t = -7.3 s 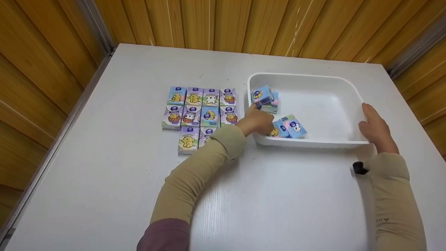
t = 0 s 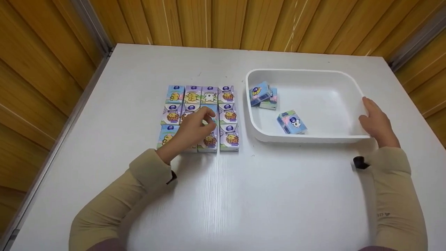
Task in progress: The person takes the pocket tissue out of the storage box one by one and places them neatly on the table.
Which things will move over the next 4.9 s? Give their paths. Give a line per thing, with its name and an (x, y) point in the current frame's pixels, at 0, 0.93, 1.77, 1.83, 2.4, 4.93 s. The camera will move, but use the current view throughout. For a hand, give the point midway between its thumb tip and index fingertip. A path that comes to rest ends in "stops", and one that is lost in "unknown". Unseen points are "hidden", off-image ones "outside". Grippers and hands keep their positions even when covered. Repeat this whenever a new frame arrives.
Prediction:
left hand: (218, 122) (258, 121) (269, 124) (268, 124) (268, 125) (291, 121)

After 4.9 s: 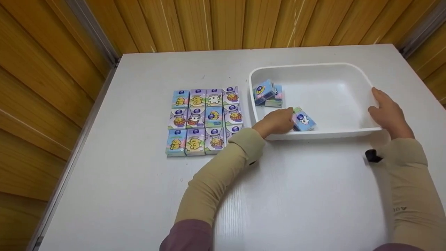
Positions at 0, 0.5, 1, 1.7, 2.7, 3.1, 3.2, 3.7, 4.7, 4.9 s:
blue tissue pack with white character: (302, 120) (304, 123) (305, 123) (307, 125) (310, 121) (309, 111) (306, 105) (277, 106) (240, 139) (242, 148)
left hand: (297, 118) (298, 121) (303, 119) (302, 128) (306, 117) (301, 110) (297, 106) (268, 109) (232, 145) (233, 153)

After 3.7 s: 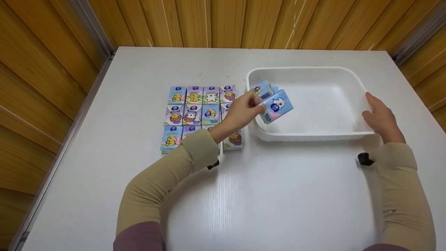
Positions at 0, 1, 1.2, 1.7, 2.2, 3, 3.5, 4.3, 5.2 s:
blue tissue pack with white character: (275, 107) (237, 138) (239, 147) (239, 163) (240, 168) (238, 163) stops
left hand: (265, 109) (228, 144) (229, 152) (229, 168) (245, 171) (246, 171) (250, 166) (263, 122) (268, 99)

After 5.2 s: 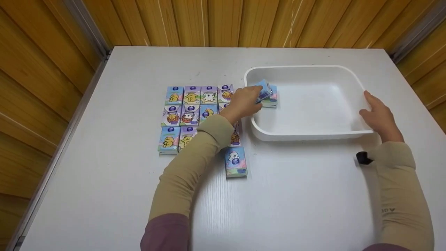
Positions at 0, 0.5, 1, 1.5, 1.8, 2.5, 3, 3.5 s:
blue tissue pack with yellow character: (263, 91) (263, 90) (266, 91) (267, 94) (268, 94) (271, 89) (272, 93) hidden
left hand: (266, 98) (264, 98) (267, 95) (268, 97) (269, 100) (276, 90) (281, 87) unknown

